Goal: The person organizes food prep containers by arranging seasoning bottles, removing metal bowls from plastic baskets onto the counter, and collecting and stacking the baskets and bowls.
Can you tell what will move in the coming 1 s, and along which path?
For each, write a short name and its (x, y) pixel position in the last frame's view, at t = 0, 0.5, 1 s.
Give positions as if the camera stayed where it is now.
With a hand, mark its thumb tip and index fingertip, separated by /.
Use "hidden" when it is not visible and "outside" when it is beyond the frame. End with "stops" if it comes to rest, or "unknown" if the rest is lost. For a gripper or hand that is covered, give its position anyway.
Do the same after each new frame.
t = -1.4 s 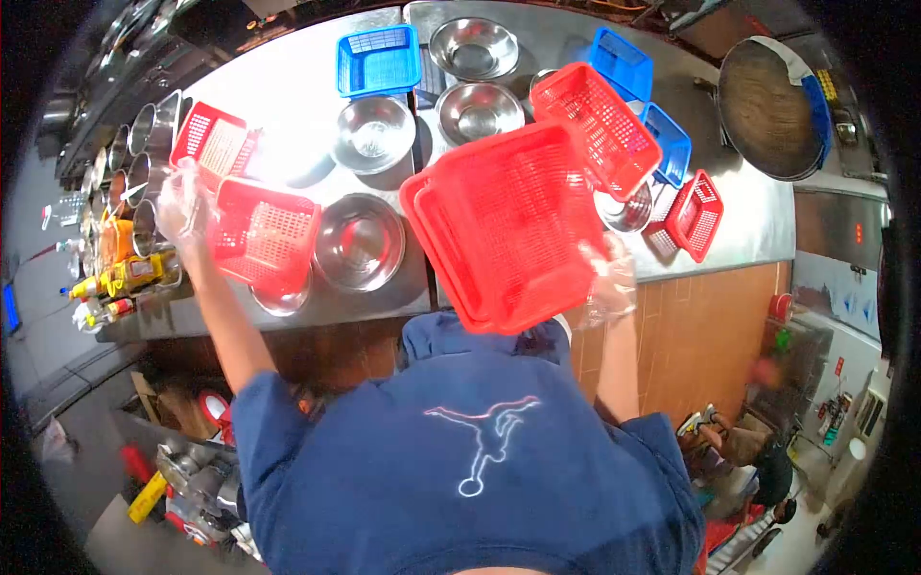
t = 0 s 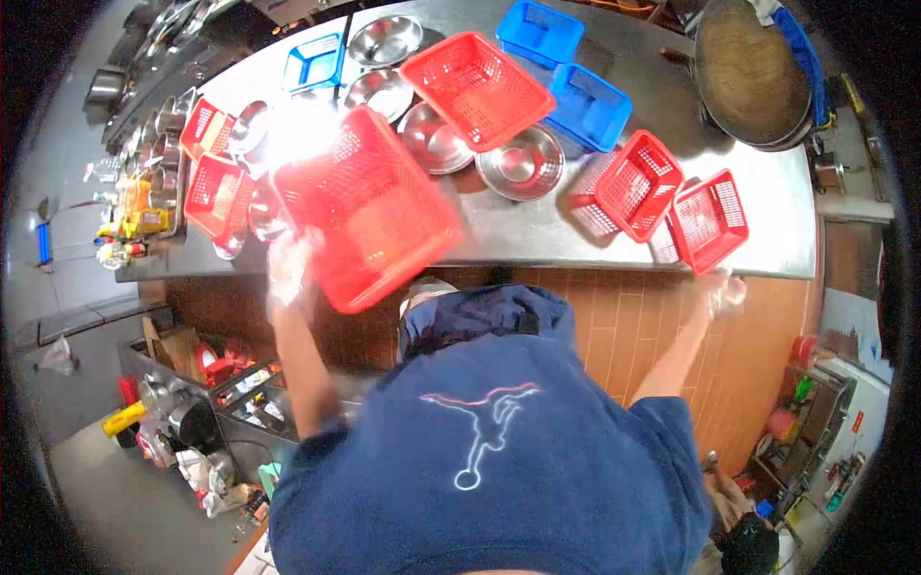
medium red plastic basket: (370, 208) (592, 211) (678, 94)
left hand: (317, 232)/(321, 232) (548, 223)/(544, 211) (443, 274)/(455, 283)
right hand: (724, 266)/(726, 273) (645, 259)/(653, 247) (680, 140)/(688, 128)

